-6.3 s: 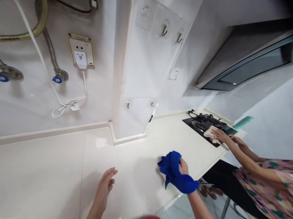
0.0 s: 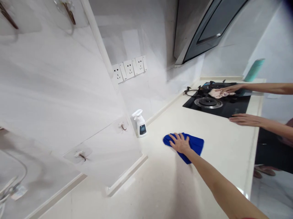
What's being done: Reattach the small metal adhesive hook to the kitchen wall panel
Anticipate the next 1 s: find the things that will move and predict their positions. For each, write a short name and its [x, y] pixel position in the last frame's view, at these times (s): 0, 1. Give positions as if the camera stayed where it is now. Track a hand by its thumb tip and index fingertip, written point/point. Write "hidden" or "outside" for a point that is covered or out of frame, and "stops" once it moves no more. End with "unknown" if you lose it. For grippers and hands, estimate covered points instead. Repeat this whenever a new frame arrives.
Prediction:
blue cleaning cloth: [187, 145] outside
right hand: [171, 141]/[170, 135] outside/[179, 209]

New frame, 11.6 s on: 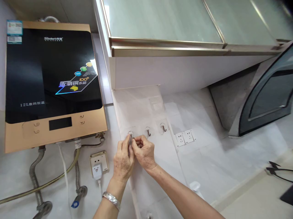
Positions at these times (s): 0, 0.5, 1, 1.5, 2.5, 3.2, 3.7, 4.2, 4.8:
left hand: [130, 146]/[129, 135] [130, 147]/[130, 134] [133, 150]/[128, 139] [133, 151]/[129, 140] [133, 151]/[128, 140] [133, 150]/[129, 138] [131, 147]/[129, 135] [131, 147]/[129, 136] [129, 145]/[134, 137]
right hand: [133, 140]/[134, 143] [131, 138]/[134, 143] [133, 139]/[134, 144] [132, 140]/[134, 144] [132, 138]/[133, 146] [131, 138]/[133, 150] stops

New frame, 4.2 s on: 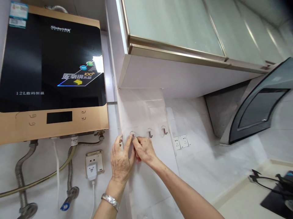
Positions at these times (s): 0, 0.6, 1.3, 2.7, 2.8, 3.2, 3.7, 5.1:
small metal hook: [133, 136] [135, 137] [133, 137] [136, 133] [135, 133] [145, 150] [151, 176] [129, 144]
left hand: [132, 147]/[131, 135] [130, 144]/[136, 137] [136, 140]/[134, 141] [139, 130]/[132, 132] [138, 130]/[131, 132] [149, 153]/[144, 154] [151, 189]/[157, 180] [141, 204]/[126, 187]
right hand: [133, 138]/[135, 151] [132, 138]/[134, 149] [145, 144]/[143, 145] [159, 154]/[157, 155] [159, 154]/[156, 155] [157, 152]/[152, 155] [158, 175]/[143, 190] [127, 144]/[132, 145]

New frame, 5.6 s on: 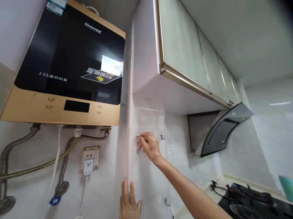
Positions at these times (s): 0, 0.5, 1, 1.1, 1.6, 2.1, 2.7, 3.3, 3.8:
right hand: [140, 136]/[140, 137] [141, 139]/[142, 140] [140, 138]/[143, 145] [140, 138]/[143, 145] [140, 137]/[142, 145] [140, 137]/[142, 144] [140, 138]/[143, 145] stops

